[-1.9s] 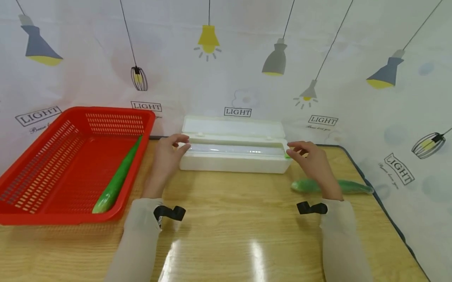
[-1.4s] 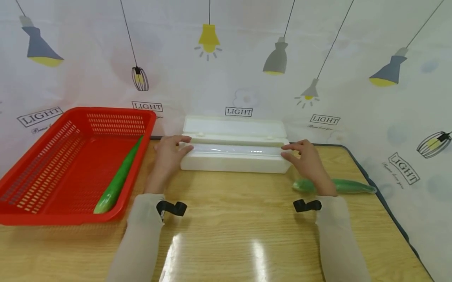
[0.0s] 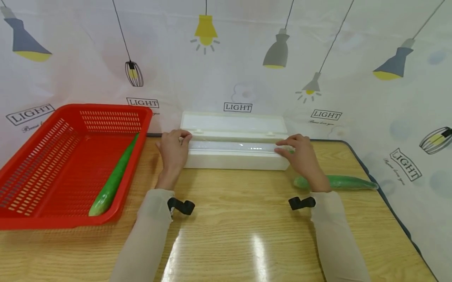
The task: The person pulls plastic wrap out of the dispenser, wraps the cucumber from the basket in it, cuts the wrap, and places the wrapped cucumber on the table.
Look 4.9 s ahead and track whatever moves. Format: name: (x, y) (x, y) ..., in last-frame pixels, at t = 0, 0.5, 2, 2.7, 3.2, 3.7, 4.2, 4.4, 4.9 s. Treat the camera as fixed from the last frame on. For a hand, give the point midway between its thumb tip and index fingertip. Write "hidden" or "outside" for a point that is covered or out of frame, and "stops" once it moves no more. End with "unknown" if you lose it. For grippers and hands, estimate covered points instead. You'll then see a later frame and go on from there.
clear plastic wrap sheet: (234, 146) (235, 144) (238, 131) (240, 121) (242, 116) (244, 112) (248, 116) (249, 127) (245, 172)
left hand: (194, 135) (193, 133) (186, 112) (184, 93) (181, 82) (178, 69) (173, 76) (173, 101) (179, 183)
right hand: (275, 148) (277, 142) (291, 116) (304, 101) (314, 91) (327, 81) (344, 92) (347, 118) (335, 186)

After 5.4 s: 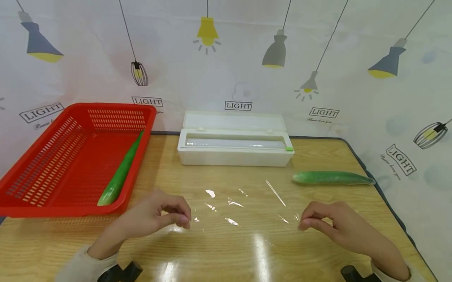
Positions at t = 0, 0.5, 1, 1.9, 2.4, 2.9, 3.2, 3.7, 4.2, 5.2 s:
clear plastic wrap sheet: (240, 190) (237, 196) (237, 199) stops
left hand: (191, 220) (192, 236) (191, 245) (189, 241) (187, 223) (128, 162) (117, 157) (123, 175) (124, 185) (121, 178)
right hand: (302, 220) (289, 237) (293, 245) (295, 243) (292, 235) (281, 229) (281, 228) (282, 223) stops

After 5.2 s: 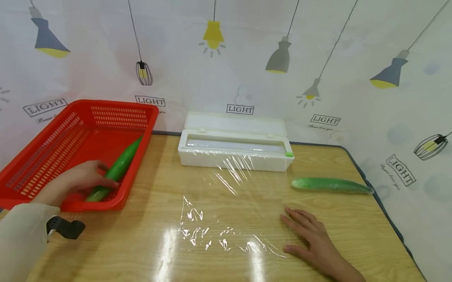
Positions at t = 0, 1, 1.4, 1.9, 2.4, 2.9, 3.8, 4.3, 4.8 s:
green cucumber: (117, 172) (113, 173) (112, 173) (112, 171) (109, 164) (101, 147) (155, 148) (187, 164) (223, 184)
left hand: (120, 176) (109, 170) (121, 153) (129, 160) (124, 155) (119, 140) (164, 144) (193, 163) (226, 183)

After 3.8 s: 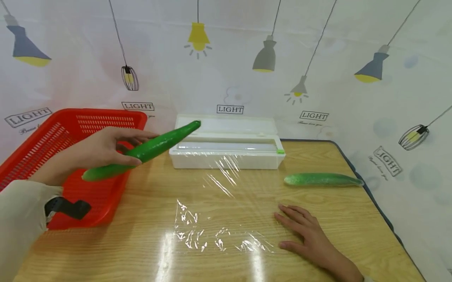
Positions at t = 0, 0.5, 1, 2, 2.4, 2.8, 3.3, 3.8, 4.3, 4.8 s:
green cucumber: (143, 153) (178, 168) (215, 186) (234, 217) stops
left hand: (153, 149) (184, 165) (218, 184) (238, 215) (238, 216) (230, 211) (185, 247) (182, 244) (180, 242) (180, 231)
right hand: (276, 225) (276, 225) (276, 225) (276, 228) (279, 221) (279, 224) (280, 235) (282, 242) (284, 250) (282, 239)

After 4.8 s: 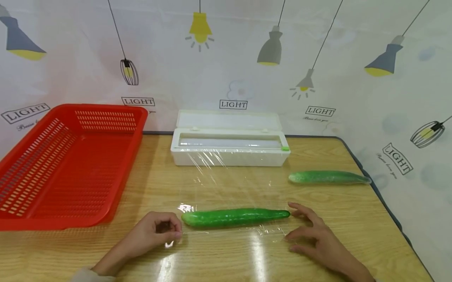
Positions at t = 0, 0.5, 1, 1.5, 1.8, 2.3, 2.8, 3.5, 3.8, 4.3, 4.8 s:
clear plastic wrap sheet: (232, 197) (232, 193) (233, 189) (234, 186) (234, 188) (234, 189) (234, 188) (233, 191) stops
green cucumber: (235, 217) (237, 217) (238, 215) (239, 211) (237, 216) (237, 217) (235, 218) (235, 222) (236, 228) stops
left hand: (183, 230) (183, 225) (187, 216) (190, 198) (193, 201) (190, 206) (191, 212) (189, 219) (188, 229) (189, 229) (195, 233)
right hand: (287, 239) (292, 224) (290, 213) (292, 212) (291, 212) (289, 213) (287, 210) (282, 214) (281, 218) (281, 217) (282, 214)

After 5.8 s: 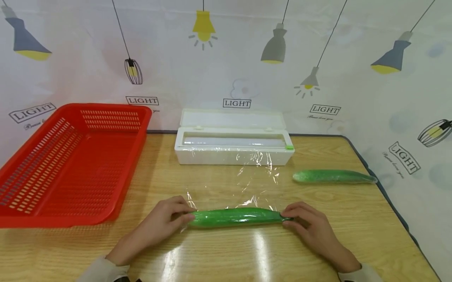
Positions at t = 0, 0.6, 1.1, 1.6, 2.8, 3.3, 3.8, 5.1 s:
clear plastic wrap sheet: (236, 187) (236, 185) (237, 182) (236, 180) (235, 175) (236, 174) (235, 171) (233, 166)
green cucumber: (237, 217) (237, 214) (239, 208) (238, 205) (236, 193) (236, 190) (234, 185) (232, 174)
left hand: (198, 211) (205, 213) (205, 205) (204, 197) (201, 190) (201, 182) (202, 182) (201, 172)
right hand: (281, 217) (280, 211) (280, 202) (274, 202) (271, 191) (271, 189) (271, 185) (270, 176)

